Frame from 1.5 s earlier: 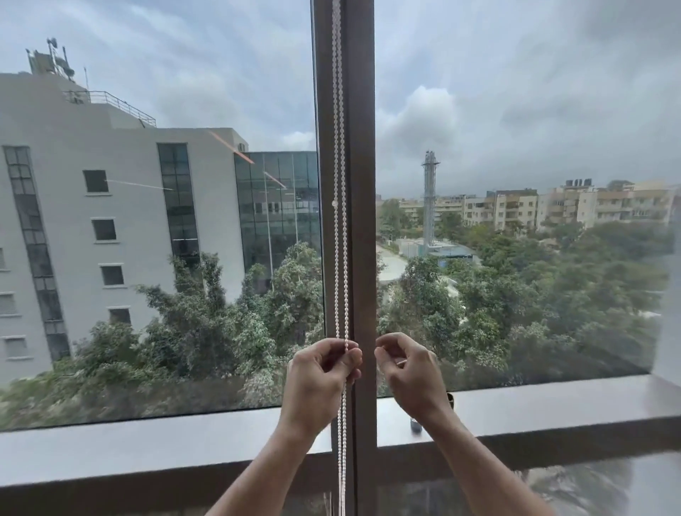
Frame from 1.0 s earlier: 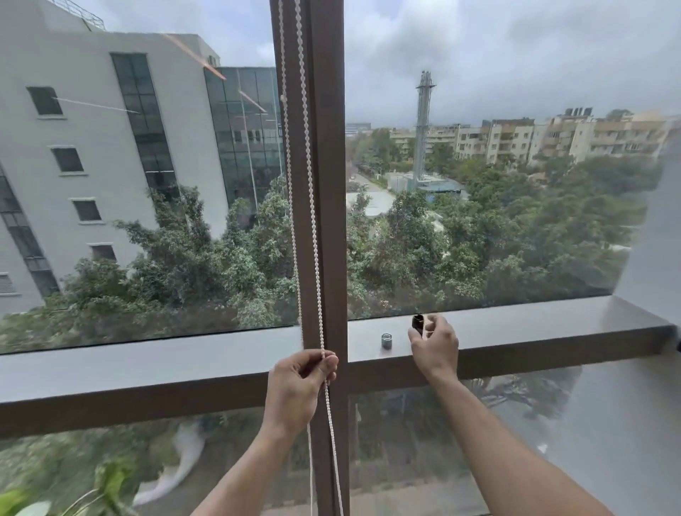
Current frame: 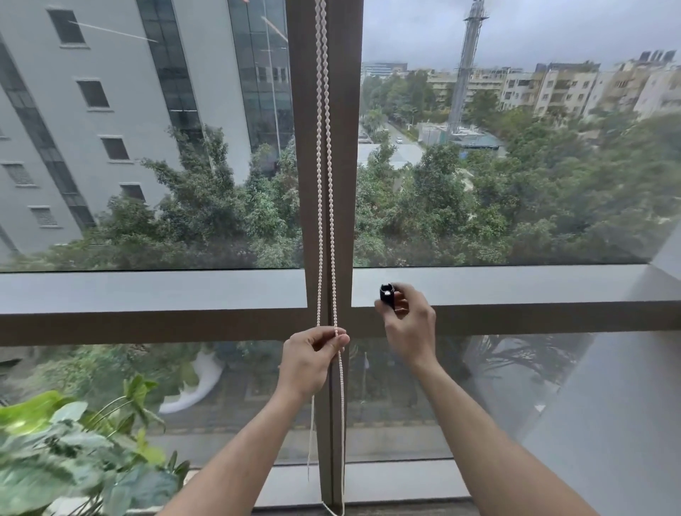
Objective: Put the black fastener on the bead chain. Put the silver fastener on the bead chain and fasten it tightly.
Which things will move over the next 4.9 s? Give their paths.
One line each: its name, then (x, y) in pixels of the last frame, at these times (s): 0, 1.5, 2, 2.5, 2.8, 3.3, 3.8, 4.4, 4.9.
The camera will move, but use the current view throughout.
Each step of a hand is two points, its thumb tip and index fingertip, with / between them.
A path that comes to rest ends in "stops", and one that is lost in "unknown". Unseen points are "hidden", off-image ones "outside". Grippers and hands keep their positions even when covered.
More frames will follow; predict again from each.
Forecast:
white bead chain loop: (333, 266) (314, 282) (308, 281) (307, 279) (308, 277) (305, 280) (303, 274) (297, 275) (308, 279)
black fastener: (387, 296) (313, 360) (306, 360) (301, 356) (301, 356) (288, 354) (296, 352) (292, 353) (286, 350)
silver fastener: (391, 290) (391, 290) (391, 290) (391, 290) (391, 290) (391, 290) (393, 288) (362, 305) (320, 333)
left hand: (346, 338)/(348, 333) (330, 359)/(323, 334) (328, 365)/(318, 329) (324, 362)/(316, 329) (324, 364)/(315, 332) (317, 360)/(308, 329) (321, 361)/(314, 331) (320, 359)/(311, 328) (312, 354)/(301, 324)
right hand: (378, 301)/(386, 290) (321, 366)/(319, 348) (315, 360)/(319, 343) (315, 362)/(316, 341) (317, 365)/(313, 348) (347, 334)/(348, 326) (387, 290)/(401, 277) (352, 311)/(364, 305) (308, 346)/(312, 336)

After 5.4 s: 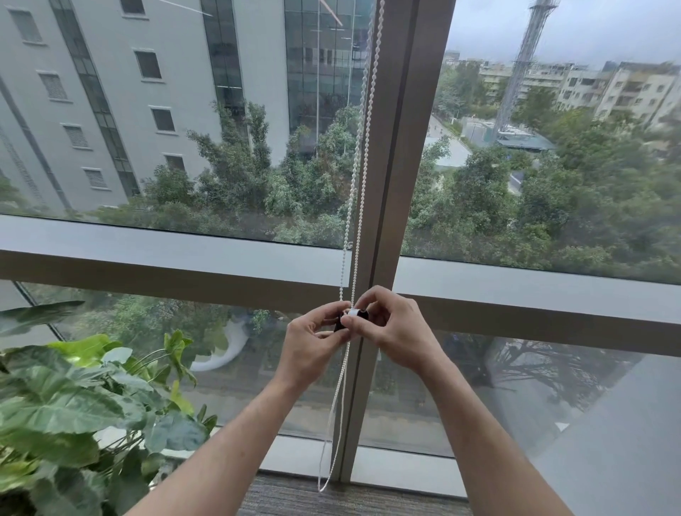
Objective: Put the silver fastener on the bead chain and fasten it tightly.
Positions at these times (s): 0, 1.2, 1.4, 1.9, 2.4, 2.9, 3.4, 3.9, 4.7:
white bead chain loop: (355, 261) (349, 267) (351, 267) (351, 264) (348, 262) (346, 263) (348, 263) (351, 264) (339, 265)
silver fastener: (352, 314) (344, 318) (343, 318) (343, 320) (344, 320) (344, 319) (345, 320) (343, 312) (329, 298)
left hand: (356, 328)/(348, 301) (362, 334)/(357, 307) (360, 335)/(355, 310) (357, 339)/(355, 314) (355, 339)/(356, 312) (356, 334)/(357, 307) (355, 334)/(357, 308) (344, 314)/(352, 304) (330, 301)/(340, 296)
right hand: (343, 318)/(358, 313) (346, 307)/(349, 306) (346, 306)/(341, 314) (341, 310)/(333, 317) (345, 310)/(333, 313) (348, 309)/(332, 315) (346, 308)/(329, 312) (343, 329)/(332, 306) (332, 329)/(336, 286)

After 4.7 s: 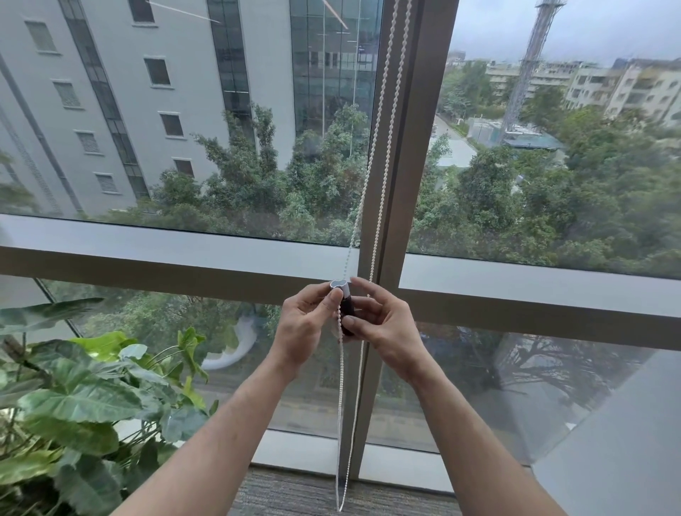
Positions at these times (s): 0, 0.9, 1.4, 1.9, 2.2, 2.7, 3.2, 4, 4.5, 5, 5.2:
white bead chain loop: (348, 259) (353, 257) (354, 255) (353, 255) (352, 255) (349, 255) (354, 256) (366, 257) (371, 261) (363, 289) (359, 300)
black fastener: (347, 315) (344, 321) (347, 319) (349, 312) (350, 306) (348, 307) (349, 327) (355, 339) (356, 344) (367, 374) (365, 395)
silver fastener: (339, 288) (343, 294) (345, 290) (341, 292) (340, 289) (340, 291) (344, 302) (351, 314) (354, 341) (356, 376) (352, 394)
left hand: (339, 292)/(349, 288) (338, 285)/(340, 279) (339, 291)/(341, 283) (331, 298)/(337, 278) (330, 295)/(335, 276) (331, 297)/(336, 280) (344, 309)/(345, 292) (358, 320)/(352, 305) (347, 350)/(359, 335) (357, 363)/(358, 360) (353, 378)/(355, 373)
right hand: (342, 320)/(345, 279) (340, 326)/(336, 286) (343, 323)/(344, 280) (344, 319)/(347, 287) (343, 316)/(345, 293) (341, 314)/(341, 275) (352, 298)/(347, 290) (349, 308)/(343, 319) (350, 345)/(351, 344) (348, 381)/(350, 372) (342, 400)/(347, 390)

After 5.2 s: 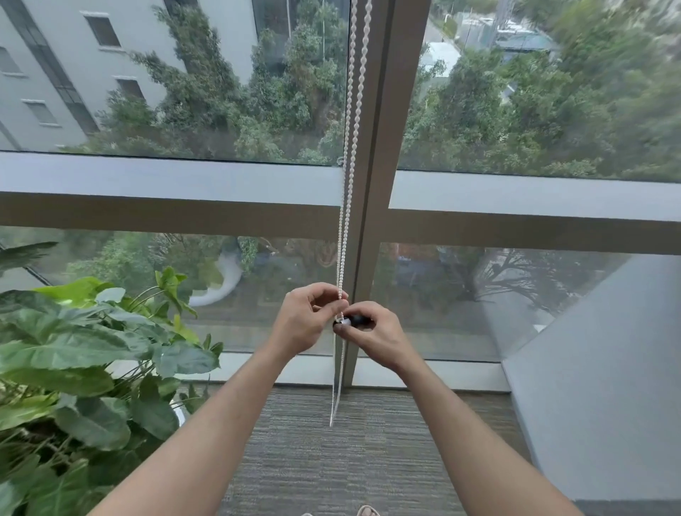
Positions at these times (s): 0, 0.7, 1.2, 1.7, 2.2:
white bead chain loop: (346, 223) (349, 279) (343, 316) (341, 334) (354, 342)
black fastener: (358, 320) (355, 364) (356, 394) (360, 416) (353, 425)
silver fastener: (344, 320) (343, 361) (348, 390) (357, 412) (350, 422)
left hand: (344, 305)/(346, 300) (346, 329)/(347, 326) (344, 363)/(345, 361) (348, 365)/(349, 365) (356, 375)/(357, 371)
right hand: (334, 327)/(339, 317) (334, 363)/(340, 357) (341, 393)/(346, 388) (352, 412)/(354, 416) (346, 425)/(346, 421)

